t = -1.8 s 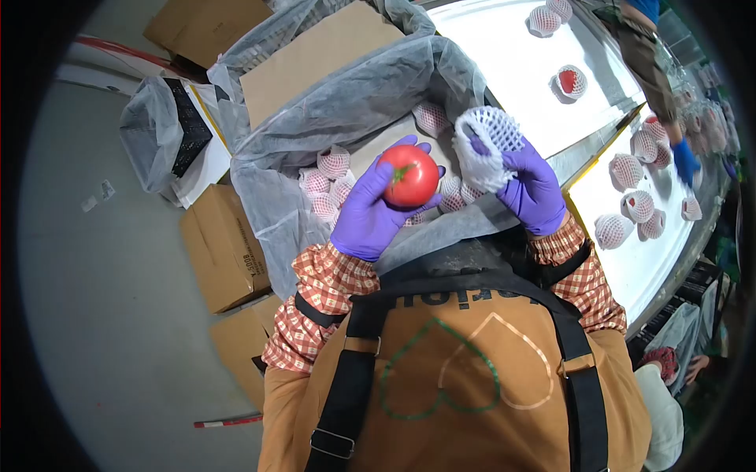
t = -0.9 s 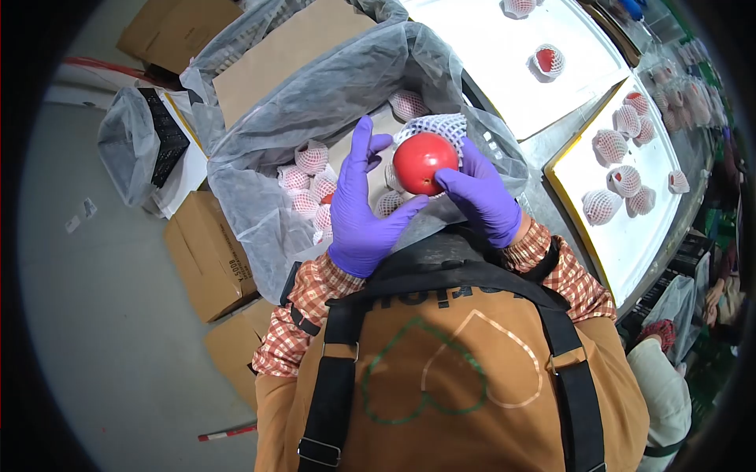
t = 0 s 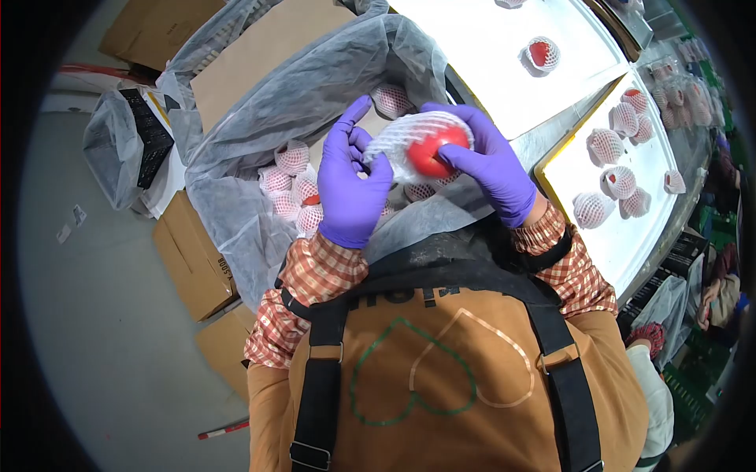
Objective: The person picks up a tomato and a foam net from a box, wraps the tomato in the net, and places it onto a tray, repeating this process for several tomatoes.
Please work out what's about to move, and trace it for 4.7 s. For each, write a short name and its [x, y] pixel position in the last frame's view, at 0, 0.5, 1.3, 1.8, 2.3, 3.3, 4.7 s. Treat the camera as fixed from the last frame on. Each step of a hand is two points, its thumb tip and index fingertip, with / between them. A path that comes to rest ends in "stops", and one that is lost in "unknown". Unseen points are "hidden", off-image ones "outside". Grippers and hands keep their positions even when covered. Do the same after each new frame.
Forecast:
red tomato: [437, 147] [524, 74] [512, 52] stops
white foam net: [410, 142] [524, 71] [512, 52] stops
red tomato: hidden [385, 163] [405, 155] [389, 177] [383, 187] [398, 177] [453, 153]
white foam net: hidden [385, 163] [401, 154] [398, 151] [447, 154] [404, 126] [432, 127]
left hand: [383, 158]/[366, 105] [385, 172]/[365, 146] [399, 191]/[388, 122] [392, 201]/[374, 132] [333, 160]/[398, 147] [412, 221]/[391, 139] [411, 152]/[406, 114]
right hand: [445, 145]/[434, 111] [544, 83]/[534, 80] [407, 154]/[398, 129] [418, 142]/[408, 117] [485, 133]/[448, 123] [394, 174]/[393, 126] [470, 155]/[460, 118]

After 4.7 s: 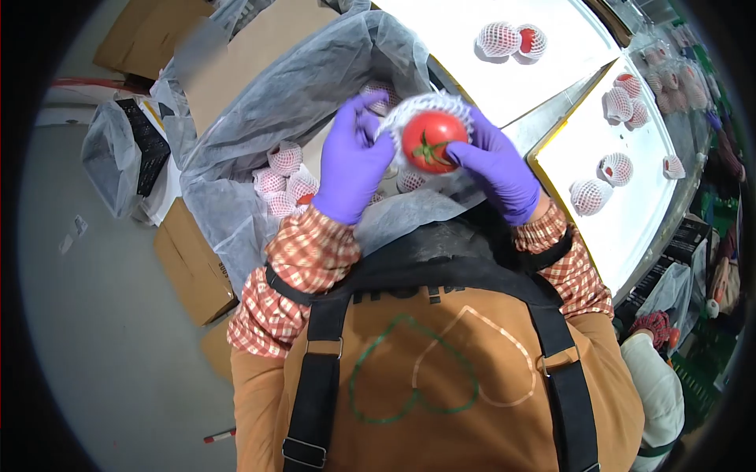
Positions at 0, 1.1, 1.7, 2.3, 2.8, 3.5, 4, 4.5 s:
red tomato: [435, 142] [522, 62] stops
white foam net: [413, 118] [522, 62] stops
red tomato: [409, 179] [429, 157] [397, 144] [342, 162] [352, 167] [408, 163] [429, 163] [499, 75]
white foam net: [409, 179] [429, 157] [397, 150] [402, 153] [435, 131] [383, 150] [400, 182] [492, 71]
left hand: [392, 143]/[387, 106] [441, 168]/[432, 150] [379, 179]/[380, 119] [303, 162]/[344, 129] [306, 158]/[358, 143] [372, 188]/[317, 115] [382, 173]/[380, 134] [398, 151]/[393, 124]
right hand: [449, 141]/[439, 106] [481, 128]/[466, 124] [414, 123]/[386, 120] [421, 139]/[412, 130] [454, 157]/[441, 122] [436, 176]/[400, 148] [468, 159]/[424, 143] [487, 82]/[505, 55]

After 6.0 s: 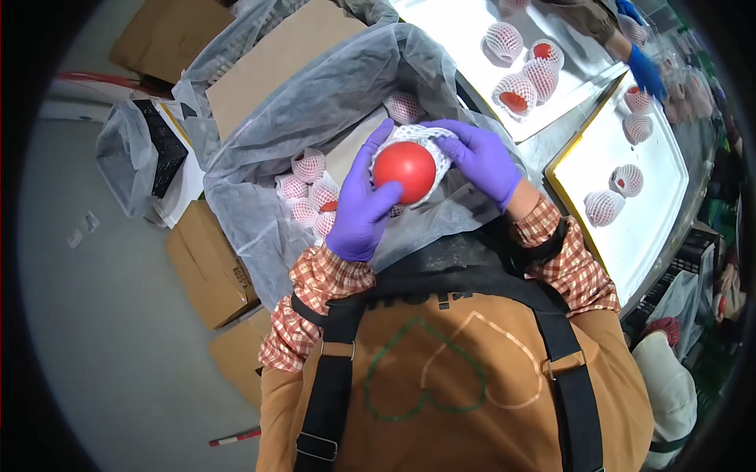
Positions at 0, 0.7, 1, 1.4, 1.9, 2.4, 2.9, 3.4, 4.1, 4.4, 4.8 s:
red tomato: [404, 172] [403, 172] [405, 159] [445, 156] [461, 136] [501, 68] hidden hidden hidden hidden hidden
white foam net: [422, 147] [475, 128] [447, 139] [425, 136] [432, 130] [501, 66] hidden hidden hidden hidden hidden
red tomato: [404, 107] [404, 107] [404, 107] [404, 107] [404, 107] [404, 107] [407, 110] [425, 136] [359, 176] [366, 185] [375, 186]
white foam net: [404, 107] [404, 107] [404, 107] [404, 107] [404, 107] [404, 107] [407, 110] [422, 134] [418, 179] [433, 173] [435, 154]
left hand: [401, 185]/[395, 130] [394, 171]/[404, 147] [429, 182]/[389, 129] [379, 156]/[369, 121] [415, 142]/[405, 102] [402, 129]/[402, 106] [410, 119]/[397, 100] [430, 165]/[412, 105] [319, 200]/[354, 148] [310, 186]/[368, 155] [381, 202]/[377, 152]
right hand: [437, 142]/[429, 127] [501, 153]/[483, 122] [446, 180]/[443, 142] [473, 160]/[444, 129] [471, 145]/[459, 104] [498, 72]/[505, 42] [500, 99]/[491, 72] [425, 145]/[427, 101] [442, 161]/[421, 165] [474, 144]/[437, 140] [464, 167]/[464, 131]

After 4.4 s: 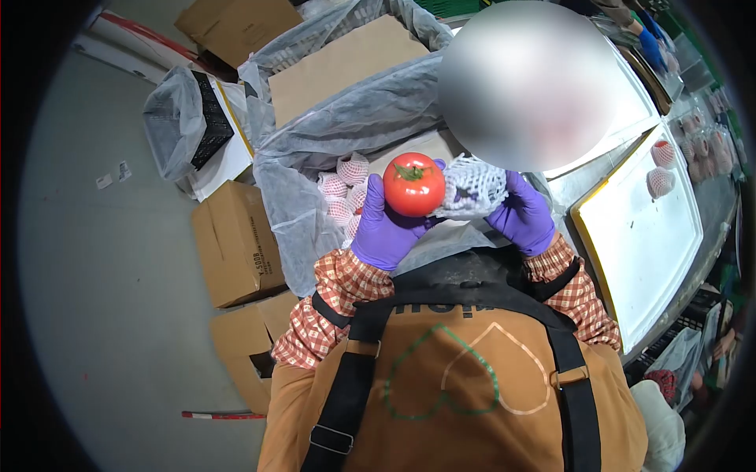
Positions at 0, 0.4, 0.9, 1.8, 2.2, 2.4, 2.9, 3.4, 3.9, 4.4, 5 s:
red tomato: [413, 184] [422, 187] [430, 186] [492, 178] [491, 187] [484, 176] [503, 130] [568, 101] hidden hidden [578, 83]
white foam net: [471, 188] [476, 171] [462, 172] [464, 194] [439, 189] [436, 176] [490, 129] [566, 99] hidden hidden [578, 83]
tomato in white foam net: hidden hidden hidden hidden hidden hidden hidden hidden [424, 230] [437, 189] [423, 178]
left hand: [367, 173]/[419, 161] [426, 199]/[427, 160] [444, 210]/[425, 153] [445, 196]/[457, 180] [432, 188]/[432, 155] [418, 172]/[426, 139] [469, 159]/[472, 130] [437, 199]/[444, 177] [421, 241]/[434, 213] [427, 207]/[437, 172] [447, 205]/[425, 151]
right hand: [510, 167]/[479, 159] [499, 187]/[504, 155] [456, 205]/[449, 168] [526, 158]/[468, 157] [525, 163]/[478, 155] [525, 155]/[479, 147] [488, 139]/[512, 103] [557, 107]/[562, 78] [563, 124]/[568, 108] [504, 185]/[501, 162] [445, 182]/[437, 153]

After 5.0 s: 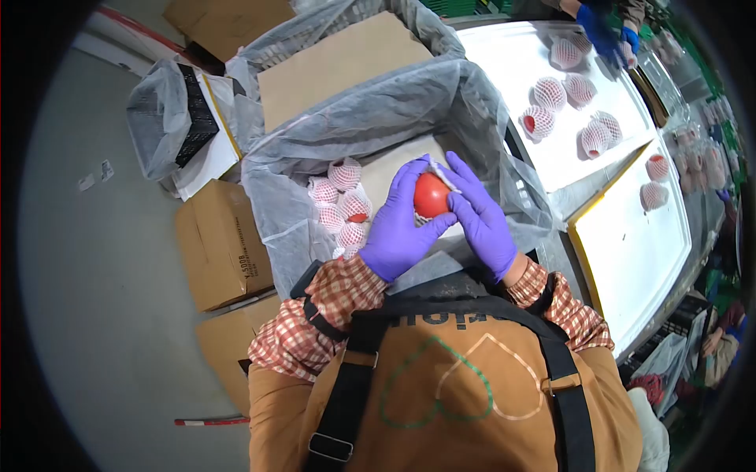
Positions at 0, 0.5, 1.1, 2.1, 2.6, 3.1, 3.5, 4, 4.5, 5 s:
tomato in white foam net: [430, 195] [320, 56] [311, 56] stops
red tomato: [344, 173] [344, 173] [350, 169] [433, 183] [431, 199] [424, 207] [407, 171] [434, 167] [329, 90] [319, 66]
white foam net: [344, 173] [344, 173] [350, 169] [432, 175] [436, 179] [460, 195] [421, 158] [445, 147] [338, 81] [319, 65]
left hand: [452, 223]/[430, 165] [344, 66]/[316, 33] [363, 178]/[338, 163] [417, 182]/[418, 152] [459, 221]/[415, 168] [429, 219]/[416, 167] [436, 191]/[399, 136] [432, 171]/[415, 138] [348, 100]/[322, 66] [342, 135]/[337, 104]
right hand: [451, 199]/[444, 168] [472, 191]/[468, 160] [474, 189]/[470, 165] [461, 206]/[463, 163] [462, 197]/[454, 181] [478, 195]/[470, 188] [448, 223]/[448, 190] [466, 184]/[470, 162] [455, 192]/[448, 165] [474, 206]/[467, 191]

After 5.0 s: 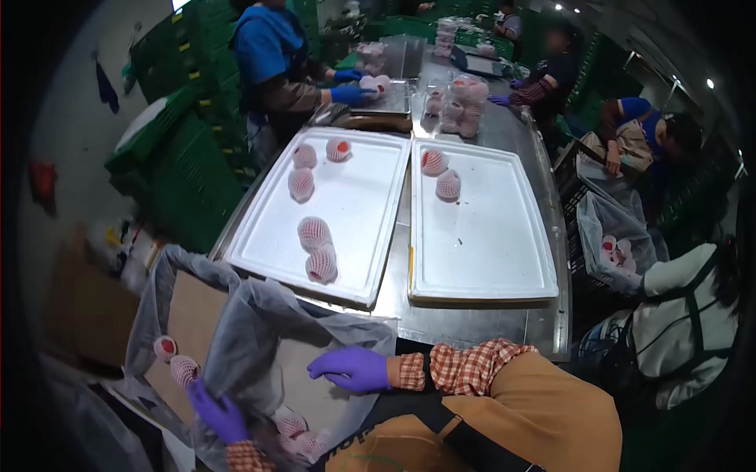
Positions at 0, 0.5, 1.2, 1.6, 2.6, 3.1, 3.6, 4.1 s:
red tomato: [289, 421] [287, 422] [293, 377] [289, 391] [292, 399] [295, 403] [313, 383] [330, 365]
white foam net: [289, 421] [288, 422] [295, 371] [292, 385] [338, 401] [313, 361] [305, 368] [311, 393]
left hand: [226, 400]/[204, 385] [301, 418]/[283, 414] [313, 394]/[263, 371] [314, 394]/[271, 377] [249, 420]/[285, 384] [295, 422]/[288, 400] [322, 409]/[308, 391] [311, 405]/[322, 387]
right hand: [327, 378]/[315, 375] [327, 377]/[316, 374] [308, 379]/[293, 352] [318, 388]/[301, 375] [351, 370]/[320, 382] [333, 359]/[314, 351] [328, 415]/[297, 379] [337, 352]/[312, 364]

